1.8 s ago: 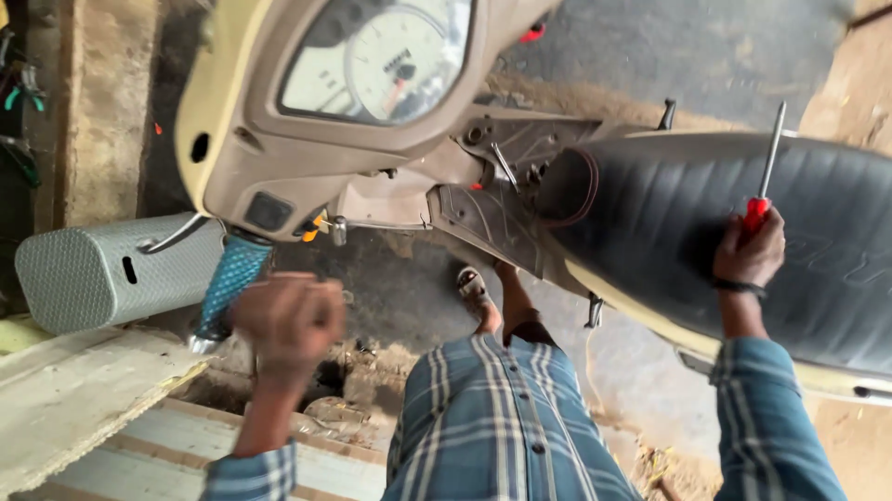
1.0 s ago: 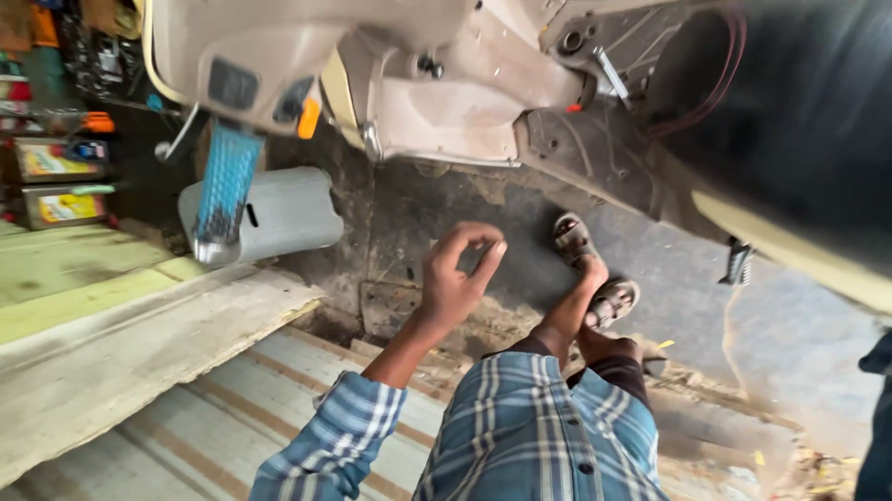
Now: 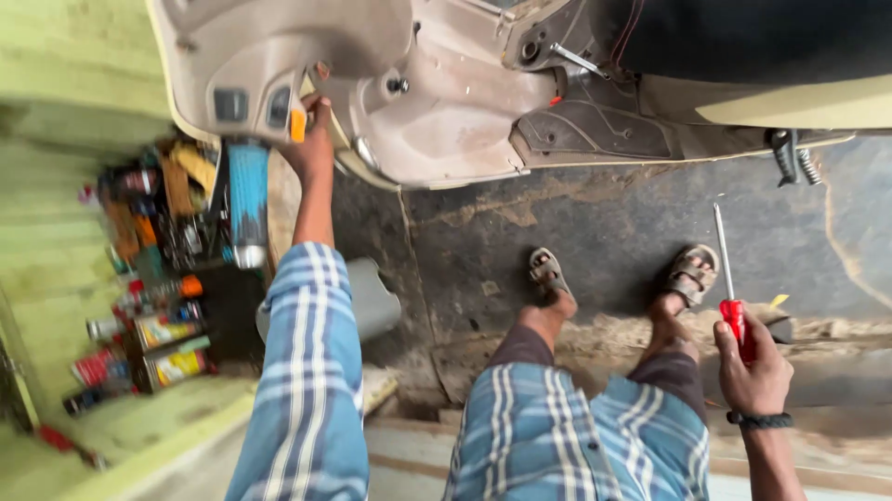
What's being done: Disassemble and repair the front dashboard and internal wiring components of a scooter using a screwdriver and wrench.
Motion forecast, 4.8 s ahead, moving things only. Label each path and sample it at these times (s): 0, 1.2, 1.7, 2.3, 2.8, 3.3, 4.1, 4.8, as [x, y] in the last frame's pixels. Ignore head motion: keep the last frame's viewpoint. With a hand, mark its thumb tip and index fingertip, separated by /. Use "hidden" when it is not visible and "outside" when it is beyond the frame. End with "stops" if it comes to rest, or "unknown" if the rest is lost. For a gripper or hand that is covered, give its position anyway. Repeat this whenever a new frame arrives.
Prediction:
red-handled screwdriver: [730, 289] [393, 140] [392, 144] [388, 140] [389, 143] [385, 141] [380, 151] [378, 147]
scooter handlebar with speedometer dashboard: [279, 21] [279, 21] [279, 21] [279, 21] [279, 21] [279, 21] [260, 8] [264, 5]
left hand: [326, 102]/[319, 102] [350, 88]/[339, 78] [349, 85]/[336, 76] [350, 86]/[353, 84] [350, 86]/[353, 84] [349, 82]/[353, 84] [342, 85]/[330, 79] [334, 87]/[335, 81]
right hand: [722, 325]/[742, 312] [408, 172]/[417, 146] [406, 175]/[416, 150] [401, 172]/[412, 147] [401, 173]/[412, 149] [399, 169]/[411, 145] [395, 169]/[403, 161] [393, 170]/[404, 154]

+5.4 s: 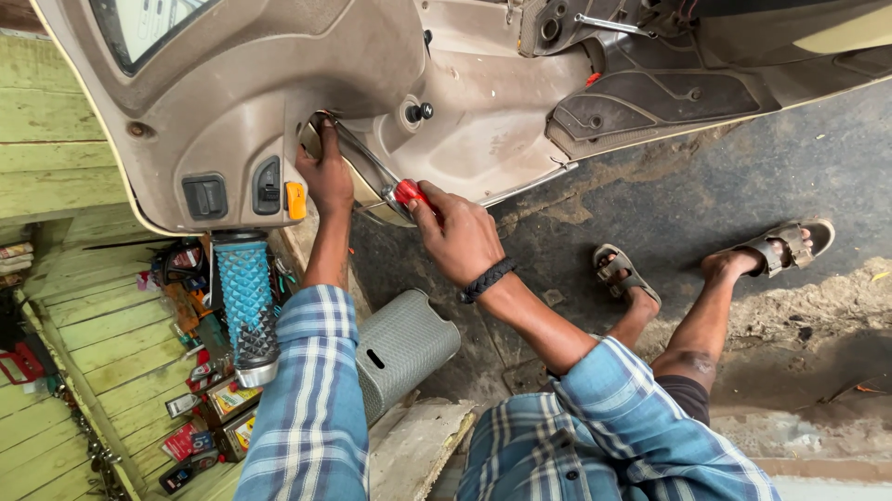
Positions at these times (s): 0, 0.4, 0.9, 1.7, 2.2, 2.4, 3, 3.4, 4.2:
red-handled screwdriver: [392, 180] [389, 178] [380, 177] [359, 166] [367, 177] [365, 210] [562, 338] [729, 311] [651, 267]
left hand: [328, 124]/[328, 116] [330, 125]/[326, 113] [345, 125]/[324, 111] [338, 124]/[320, 110] [325, 119]/[308, 114] [331, 118]/[324, 118] [531, 375]/[541, 354] [394, 105]/[324, 90] [358, 102]/[338, 94]
right hand: [413, 203]/[422, 182] [410, 201]/[419, 184] [399, 215]/[404, 175] [370, 170]/[367, 191] [377, 172]/[366, 197] [383, 197]/[364, 224] [551, 363]/[557, 339] [722, 338]/[708, 316] [639, 303]/[651, 271]

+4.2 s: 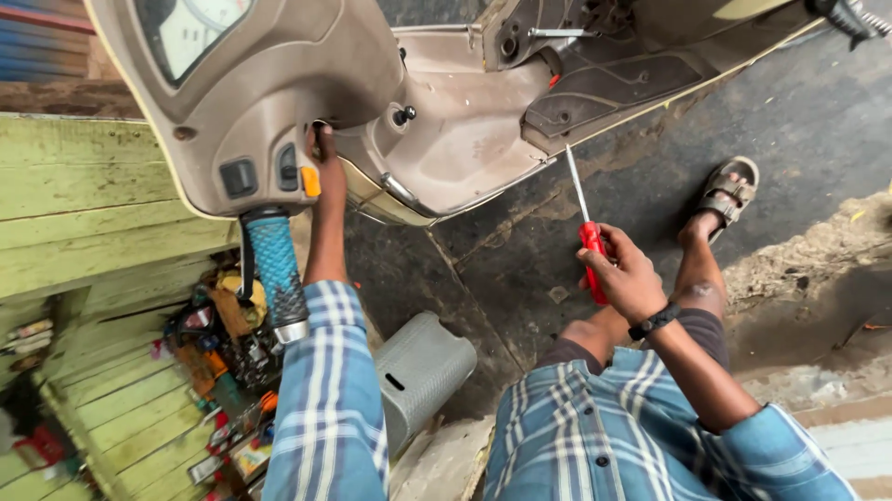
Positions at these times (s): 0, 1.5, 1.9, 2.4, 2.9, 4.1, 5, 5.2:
red-handled screwdriver: [587, 223] [409, 125] [405, 121] [382, 137] [373, 185] [411, 170] [399, 173] [428, 171]
left hand: [327, 131]/[311, 129] [334, 153]/[320, 138] [334, 149]/[325, 134] [346, 167]/[340, 153] [360, 181]/[359, 178] [376, 165]/[376, 155] [372, 168]/[374, 166] [373, 167]/[379, 164]
right hand: [582, 253]/[589, 228] [441, 151]/[433, 128] [432, 151]/[419, 123] [419, 174]/[423, 115] [406, 198]/[419, 168] [458, 157]/[467, 163] [435, 179]/[471, 145] [483, 127]/[487, 192]

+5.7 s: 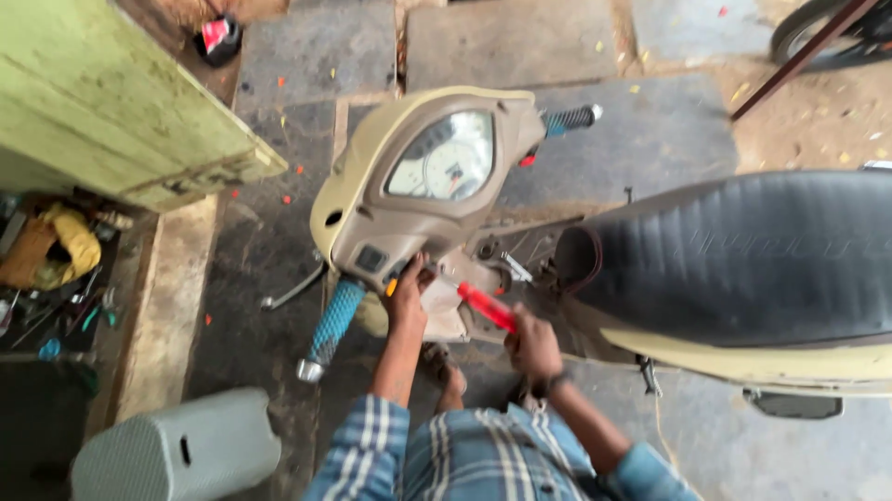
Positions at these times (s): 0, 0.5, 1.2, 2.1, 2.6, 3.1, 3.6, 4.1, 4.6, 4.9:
left hand: [420, 258]/[419, 254] [415, 250]/[417, 249] [414, 249]/[412, 241] [406, 248]/[411, 244] [418, 250]/[417, 245] [418, 253]/[417, 248] [410, 253]/[413, 247] [408, 251]/[412, 247] [427, 259]/[432, 253] [338, 181]/[311, 191]
right hand: [518, 307]/[511, 343] [489, 329]/[504, 312] [491, 321]/[502, 310] [491, 324]/[503, 313] [508, 305]/[484, 331] [497, 324]/[498, 316] [494, 339]/[504, 319] [486, 326]/[495, 307] [472, 315]/[481, 287] [474, 317]/[481, 287]

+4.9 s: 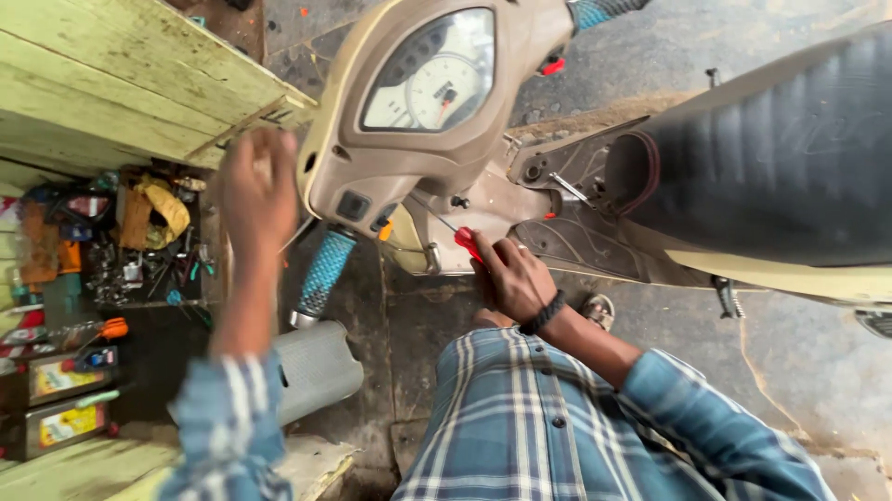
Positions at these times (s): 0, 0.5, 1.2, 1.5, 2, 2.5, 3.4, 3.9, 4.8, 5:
red-handled screwdriver: [459, 232] [456, 239] [464, 236] [460, 243] [459, 251] [463, 252] [465, 252] [474, 245] [485, 252] [512, 272]
scooter handlebar with speedometer dashboard: [428, 86] [424, 96] [428, 94] [430, 98] [434, 104] [434, 103] [437, 104] stops
left hand: [296, 141]/[279, 155] [308, 121]/[349, 124] [313, 120]/[352, 126] [315, 124]/[353, 129] [318, 126]/[353, 129] [317, 125]/[350, 128] [317, 125]/[355, 134] [322, 128]/[360, 139] stops
right hand: [477, 263]/[478, 230] [471, 269]/[472, 235] [477, 261]/[482, 237] [469, 266]/[471, 235] [469, 266]/[475, 245] [474, 265]/[477, 248] [484, 258]/[473, 253] [489, 250]/[483, 243] [504, 257]/[495, 249] [538, 283]/[524, 274]

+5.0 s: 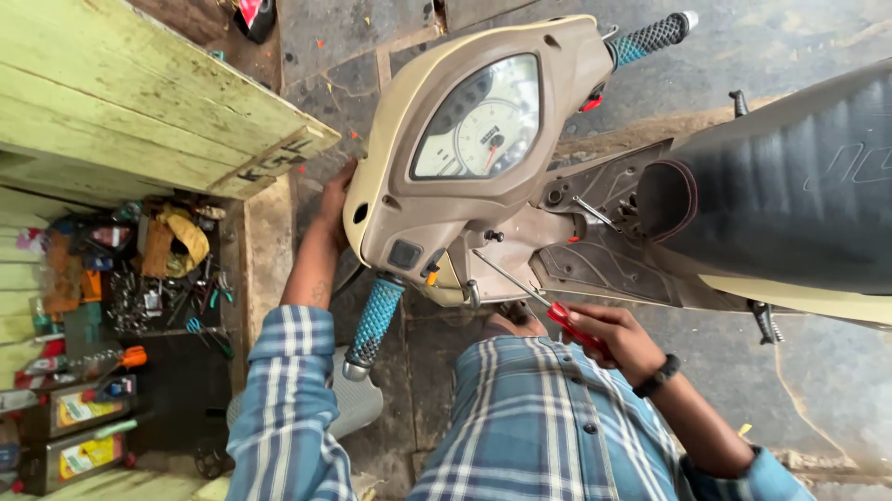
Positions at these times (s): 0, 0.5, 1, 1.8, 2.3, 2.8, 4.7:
red-handled screwdriver: [548, 305] [619, 311] [876, 172] [790, 98] [787, 133] [779, 217] hidden
scooter handlebar with speedometer dashboard: [474, 132] [479, 131] [422, 88] [435, 98] [430, 96] [430, 96] hidden
left hand: [353, 158]/[384, 164] [358, 154]/[388, 161] [431, 151]/[404, 133] [582, 126]/[577, 132] [590, 135]/[596, 151] [554, 255]/[544, 251] outside
right hand: [576, 317]/[559, 306] [646, 331]/[634, 317] [845, 199]/[850, 206] [779, 125]/[804, 105] [778, 152]/[804, 132] [776, 227]/[799, 209] unknown

